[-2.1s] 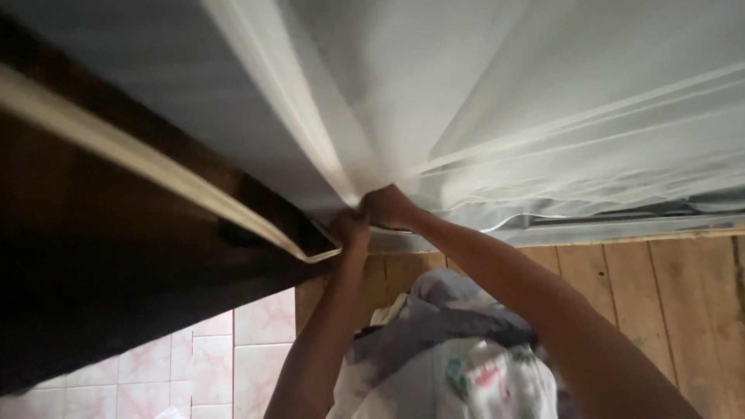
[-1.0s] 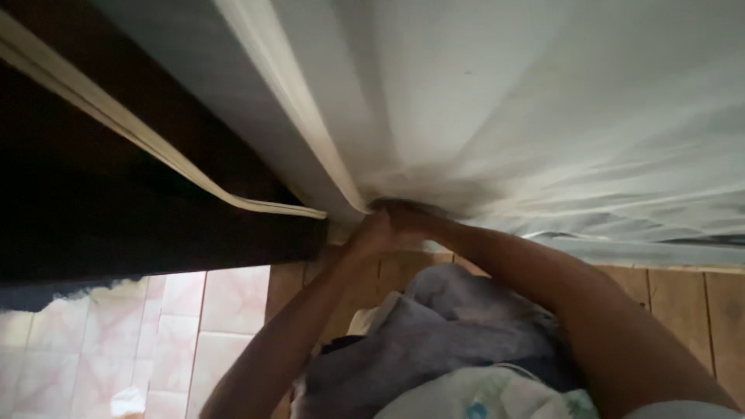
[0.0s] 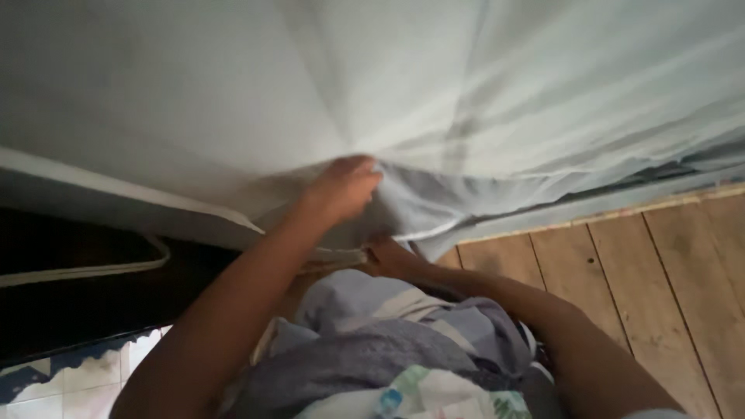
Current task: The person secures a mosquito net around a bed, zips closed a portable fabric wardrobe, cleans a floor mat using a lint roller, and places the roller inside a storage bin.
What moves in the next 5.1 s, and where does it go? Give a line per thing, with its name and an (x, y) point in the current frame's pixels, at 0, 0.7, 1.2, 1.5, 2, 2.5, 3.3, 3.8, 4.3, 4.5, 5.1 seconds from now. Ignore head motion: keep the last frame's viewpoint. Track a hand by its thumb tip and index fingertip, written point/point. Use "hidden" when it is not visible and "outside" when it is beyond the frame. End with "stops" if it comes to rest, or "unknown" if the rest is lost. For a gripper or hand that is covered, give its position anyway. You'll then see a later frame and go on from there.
white and grey zippered net cover: (396, 111) (418, 99) (457, 82) (463, 70) outside outside hidden hidden outside outside (600, 7)
left hand: (365, 202)/(368, 189) (400, 190)/(422, 157) (466, 162)/(508, 142) (484, 161)/(532, 136) (561, 127)/(630, 91) outside unknown
right hand: (371, 254)/(372, 252) (424, 240)/(425, 232) (591, 209)/(594, 210) (650, 212)/(651, 212) outside outside unknown

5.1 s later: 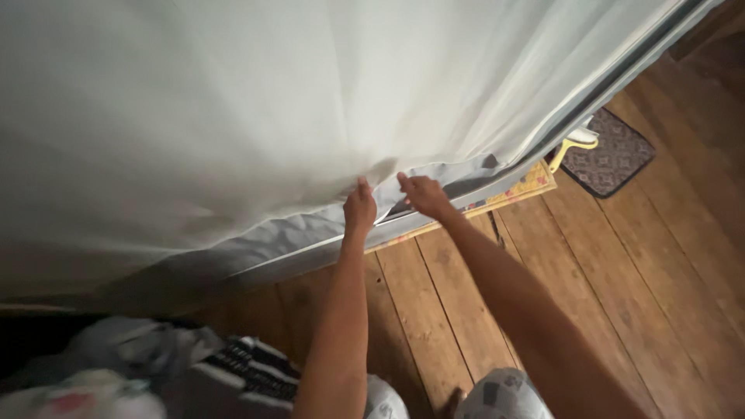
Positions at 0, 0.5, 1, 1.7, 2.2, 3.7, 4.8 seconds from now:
white and grey zippered net cover: (303, 116) (308, 149) (309, 151) (320, 143) (337, 127) outside hidden
left hand: (362, 180)/(371, 189) (349, 223)/(356, 228) (356, 228)/(363, 235) (355, 228)/(364, 242) (414, 201)/(426, 208) outside unknown
right hand: (398, 176)/(403, 194) (410, 197)/(409, 213) (391, 225)/(386, 233) (408, 222)/(407, 226) (488, 209)/(488, 213) outside unknown

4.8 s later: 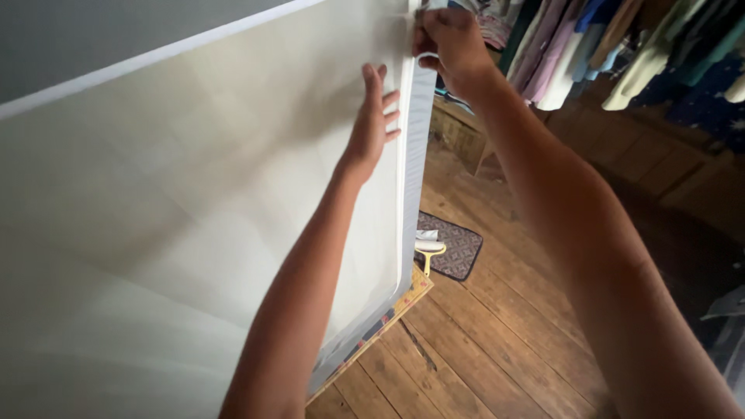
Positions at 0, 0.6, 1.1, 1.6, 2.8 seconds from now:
white and grey zippered net cover: (209, 198) (208, 199) (245, 194) (245, 194) hidden
left hand: (368, 73)/(380, 67) (373, 48)/(398, 38) (488, 47)/(482, 45) outside outside
right hand: (425, 12)/(419, 32) (431, 8)/(424, 30) (547, 33)/(534, 53) outside outside

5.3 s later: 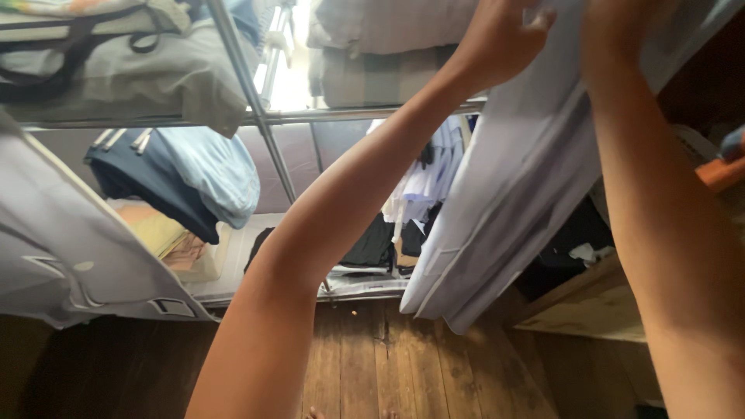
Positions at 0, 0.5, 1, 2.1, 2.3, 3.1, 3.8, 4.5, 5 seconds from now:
lavender patterned fabric wardrobe cover: hidden hidden (484, 175) (222, 188) (208, 191) (205, 176) stops
left hand: (553, 7)/outside (488, 42)/(482, 20) (461, 28)/(456, 8) (65, 13)/(67, 18) (40, 18)/(65, 39) (127, 185)/(130, 182) (242, 283)/(245, 281) (293, 308)/(288, 304) (254, 296)/(258, 293)

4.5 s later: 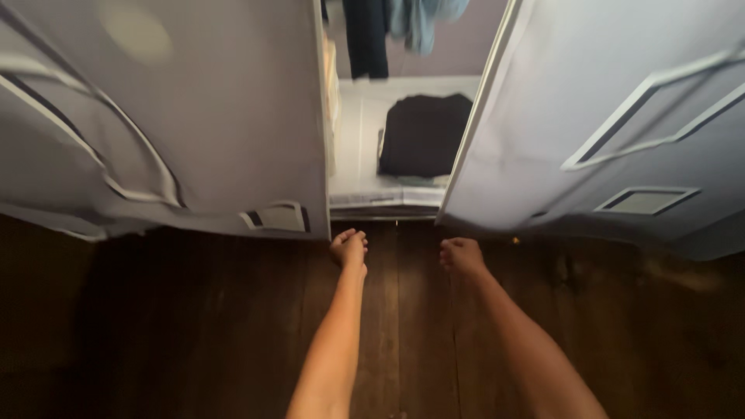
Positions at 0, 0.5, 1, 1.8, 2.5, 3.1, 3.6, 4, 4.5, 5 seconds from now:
lavender patterned fabric wardrobe cover: (489, 116) (489, 116) (295, 139) (358, 142) (394, 146) (392, 155) (393, 159) (395, 161) (394, 166) (399, 163)
left hand: (362, 235)/(356, 231) (309, 227)/(310, 226) (302, 213)/(305, 207) (373, 209)/(375, 210) (418, 200)/(417, 198) (418, 200)/(414, 195) (419, 202)/(415, 197) (422, 203)/(417, 199) (421, 217)/(418, 217) (421, 234)/(419, 233)
right hand: (443, 241)/(441, 244) (445, 206)/(443, 206) (437, 205)/(435, 200) (428, 215)/(422, 218) (434, 206)/(433, 202) (430, 207)/(428, 204) (427, 207)/(425, 204) (427, 205)/(426, 203) (427, 215)/(427, 214) (425, 226)/(425, 232)

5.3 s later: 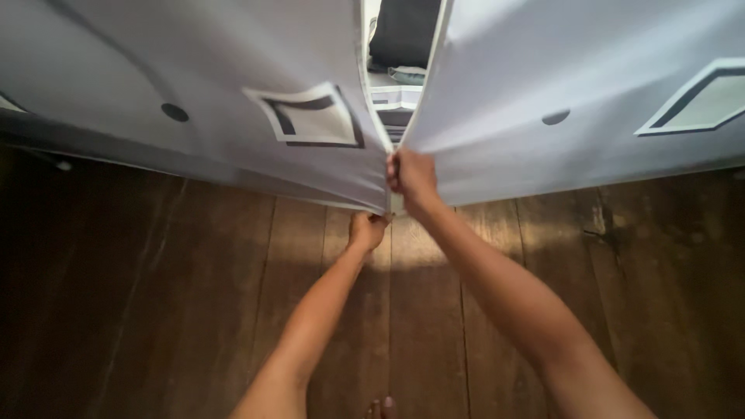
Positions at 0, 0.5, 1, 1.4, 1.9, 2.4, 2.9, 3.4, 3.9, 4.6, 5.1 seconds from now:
lavender patterned fabric wardrobe cover: (367, 111) (376, 57) (396, 28) (430, 12) outside outside (520, 5) (531, 73) hidden hidden hidden
left hand: (391, 216)/(385, 214) (384, 194)/(365, 194) (402, 87)/(392, 73) (414, 96)/(396, 104) (408, 57)/(369, 58) (410, 51)/(378, 63) (402, 93)/(368, 119) (390, 37)/(362, 99) (318, 31)/(297, 95) outside outside
right hand: (399, 153)/(391, 164) (399, 55)/(392, 74) (404, 65)/(403, 84) outside/(409, 17) outside outside outside unknown

